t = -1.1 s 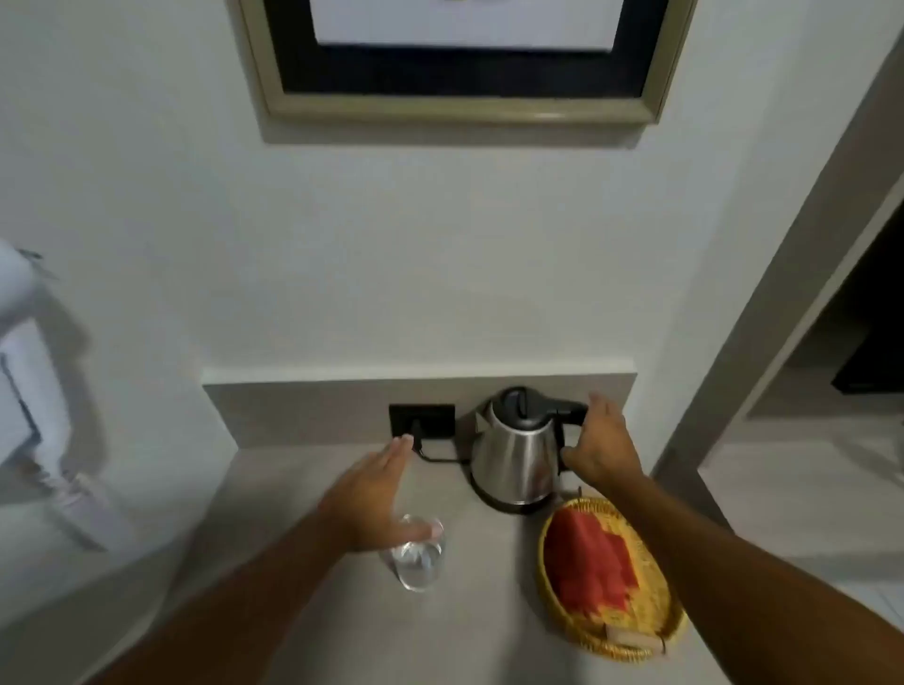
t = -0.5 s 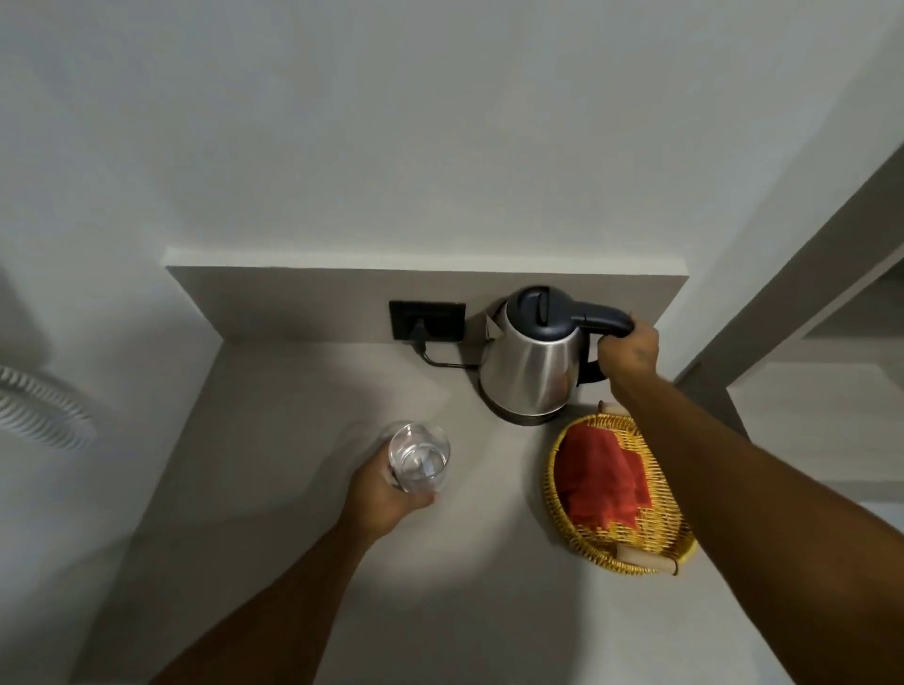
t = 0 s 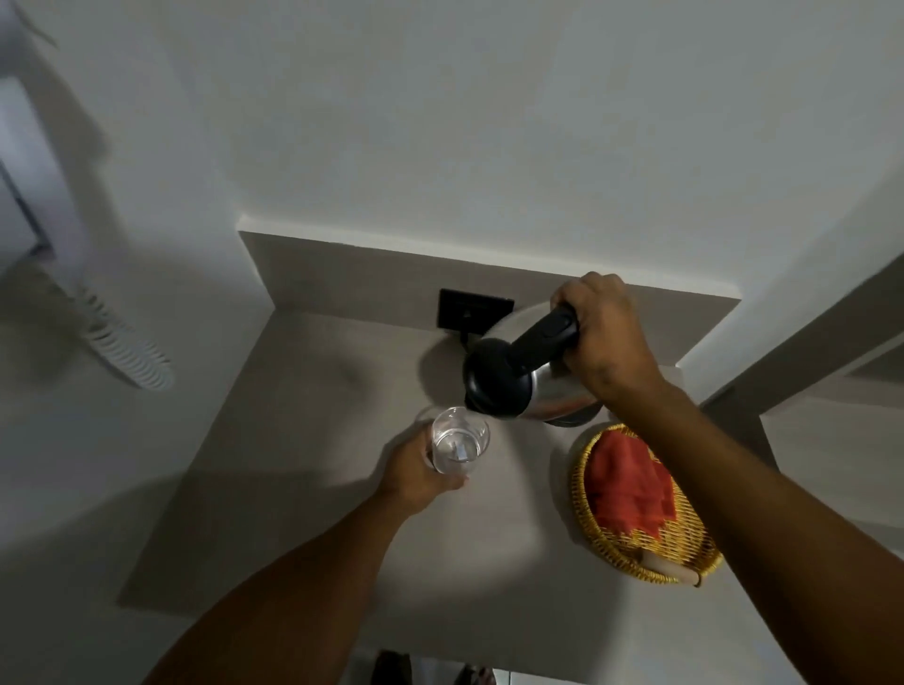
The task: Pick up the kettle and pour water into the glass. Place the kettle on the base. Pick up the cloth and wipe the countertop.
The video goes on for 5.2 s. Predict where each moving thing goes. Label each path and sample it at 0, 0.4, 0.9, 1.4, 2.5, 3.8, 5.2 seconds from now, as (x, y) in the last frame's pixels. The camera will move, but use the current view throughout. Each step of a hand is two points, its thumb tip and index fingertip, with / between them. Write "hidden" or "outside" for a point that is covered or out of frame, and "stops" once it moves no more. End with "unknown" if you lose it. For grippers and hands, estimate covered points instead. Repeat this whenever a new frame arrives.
stainless steel electric kettle: (537, 366) (514, 348) (528, 339) (531, 341) (565, 364) (582, 357) (582, 357)
clear drinking glass: (458, 441) (456, 441) (457, 440) (458, 440) (456, 441) (458, 441) (373, 386)
red cloth: (629, 484) (629, 484) (629, 484) (629, 484) (629, 484) (611, 468) (385, 456)
left hand: (464, 488)/(452, 432) (464, 486)/(450, 437) (464, 486)/(452, 436) (464, 485)/(452, 435) (464, 486)/(450, 433) (457, 478)/(421, 412) (405, 416)/(378, 368)
right hand: (556, 342)/(555, 317) (506, 350)/(502, 333) (517, 333)/(514, 317) (519, 329)/(518, 315) (639, 360)/(631, 334) (591, 474)/(630, 442) (376, 478)/(383, 444)

